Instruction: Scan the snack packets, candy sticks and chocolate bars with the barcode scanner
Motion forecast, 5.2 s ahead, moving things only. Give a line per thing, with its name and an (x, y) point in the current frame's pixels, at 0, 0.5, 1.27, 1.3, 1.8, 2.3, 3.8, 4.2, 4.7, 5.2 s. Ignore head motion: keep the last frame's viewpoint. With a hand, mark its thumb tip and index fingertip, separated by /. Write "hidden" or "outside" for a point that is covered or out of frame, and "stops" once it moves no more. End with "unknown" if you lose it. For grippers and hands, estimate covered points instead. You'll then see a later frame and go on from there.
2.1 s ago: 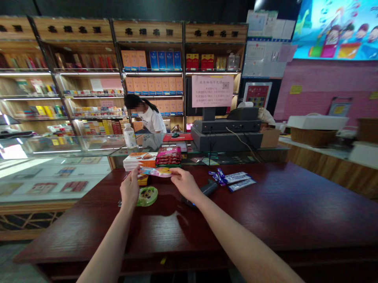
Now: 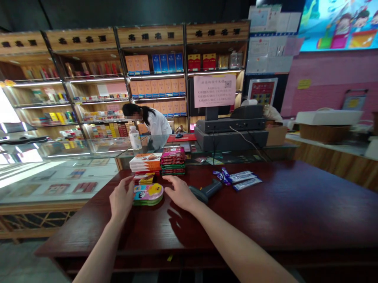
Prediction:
blue and white candy stick: (240, 176) (240, 176) (240, 176) (240, 176) (240, 176) (236, 175) (205, 168) (202, 162) stops
left hand: (133, 181)/(133, 178) (152, 170)/(152, 168) (188, 164)/(189, 163) (189, 164)/(190, 164) (196, 165)/(198, 166) (198, 169)/(200, 171) (200, 171)/(202, 174) (189, 164)/(189, 167) (189, 164)/(188, 165) (189, 164)/(190, 164)
right hand: (166, 189)/(161, 177) (183, 177)/(177, 168) (215, 170)/(210, 163) (216, 169)/(211, 162) (234, 169)/(228, 164) (243, 181)/(232, 172) (211, 173)/(203, 167) (220, 168)/(216, 161) (219, 166)/(215, 161) (220, 164)/(215, 160)

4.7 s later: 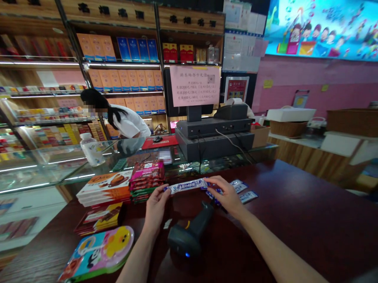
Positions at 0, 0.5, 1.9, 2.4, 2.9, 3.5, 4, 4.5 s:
blue and white candy stick: (187, 186) (190, 186) (190, 197) (187, 203) (169, 195) (164, 193) stops
black handheld barcode scanner: (191, 232) (191, 232) (191, 232) (191, 232) (191, 233) (190, 228) (197, 200) (197, 200)
left hand: (170, 189)/(168, 186) (170, 189)/(171, 186) (179, 202)/(180, 186) (174, 200)/(176, 188) (160, 194)/(160, 183) (155, 193)/(155, 182) stops
right hand: (209, 188)/(203, 181) (211, 185)/(204, 180) (204, 188)/(203, 185) (202, 192)/(198, 183) (210, 217)/(193, 208) (201, 233)/(187, 217) (206, 210)/(198, 195) (207, 210)/(198, 197)

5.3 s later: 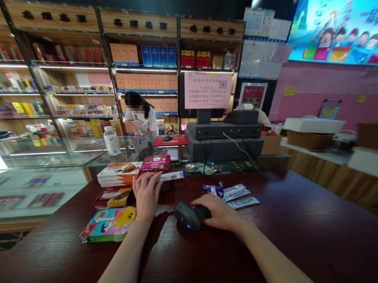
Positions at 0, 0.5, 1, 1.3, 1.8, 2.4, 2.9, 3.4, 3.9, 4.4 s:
blue and white candy stick: (169, 177) (173, 176) (180, 181) (181, 188) (169, 191) (152, 197) (151, 203) (149, 203) stops
left hand: (160, 182)/(160, 173) (162, 182)/(162, 173) (169, 185)/(171, 176) (173, 188)/(177, 179) (157, 180)/(159, 179) (152, 198)/(156, 191) (145, 193)/(151, 191) (140, 198)/(146, 196) (138, 200)/(143, 203) (143, 194)/(147, 194)
right hand: (203, 220)/(191, 207) (205, 230)/(191, 209) (201, 186)/(198, 180) (197, 184)/(194, 184) (191, 184)/(188, 184) (176, 185)/(173, 184) (178, 197)/(172, 195) (179, 196)/(168, 196) (182, 199)/(169, 195) (183, 194)/(171, 190)

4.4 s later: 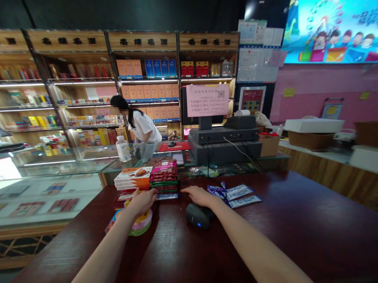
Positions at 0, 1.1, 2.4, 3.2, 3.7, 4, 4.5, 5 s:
blue and white candy stick: (245, 201) (245, 201) (242, 200) (213, 183) (194, 184) stops
left hand: (155, 195)/(158, 196) (202, 191)/(203, 191) (234, 206)/(233, 199) (198, 183)/(201, 178) (177, 187)/(178, 180) (176, 187)/(176, 179) (175, 187)/(176, 180) (179, 189)/(177, 183)
right hand: (190, 194)/(179, 191) (231, 194)/(219, 191) (254, 202)/(245, 196) (223, 189)/(219, 182) (210, 187)/(206, 180) (209, 185)/(207, 182) (209, 185)/(207, 182) (207, 181)/(209, 183)

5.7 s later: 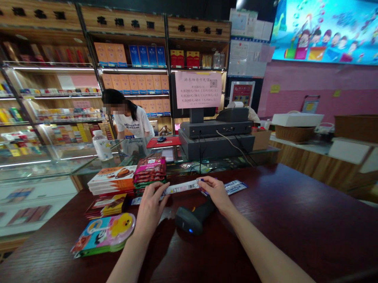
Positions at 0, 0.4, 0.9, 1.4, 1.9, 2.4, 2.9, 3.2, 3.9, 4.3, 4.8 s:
blue and white candy stick: (182, 187) (177, 182) (164, 179) (164, 179) (164, 179) (165, 179) (164, 179) (164, 179) (182, 187) (184, 190) (183, 187)
black handheld barcode scanner: (194, 217) (194, 217) (194, 218) (193, 206) (194, 193) (195, 194) (196, 208) (198, 213) (199, 220) stops
left hand: (167, 194)/(169, 183) (159, 192)/(161, 182) (148, 190)/(151, 178) (148, 190)/(150, 179) (148, 190)/(149, 179) (147, 190)/(149, 179) (148, 190)/(149, 179) (148, 190)/(149, 179) (162, 194)/(167, 183) (167, 195)/(169, 183) (166, 193)/(167, 190)
right hand: (198, 181)/(196, 180) (204, 189)/(197, 177) (212, 214)/(195, 201) (206, 208)/(194, 198) (201, 202)/(194, 186) (202, 202)/(195, 189) (206, 214)/(194, 195) (208, 220)/(196, 203) (201, 186)/(198, 177) (200, 186)/(200, 187) (203, 182)/(202, 184)

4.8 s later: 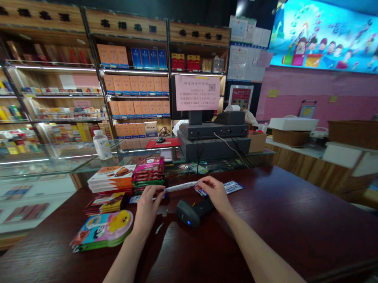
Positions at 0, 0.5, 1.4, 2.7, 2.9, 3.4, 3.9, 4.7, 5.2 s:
blue and white candy stick: (180, 186) (172, 190) (173, 196) (130, 217) (129, 220) (126, 220) (124, 217) (131, 220) (131, 220)
left hand: (163, 192)/(165, 189) (160, 192)/(160, 190) (163, 193)/(167, 184) (130, 204)/(136, 202) (130, 203)/(134, 205) (135, 191)/(135, 197) (132, 195)/(133, 199) (140, 191)/(141, 194) (167, 190)/(171, 189)
right hand: (199, 182)/(198, 183) (197, 187)/(196, 186) (198, 189)/(192, 185) (164, 208)/(162, 209) (166, 209)/(162, 210) (162, 212)/(160, 204) (156, 213)/(158, 206) (168, 196)/(162, 198) (202, 187)/(195, 188)

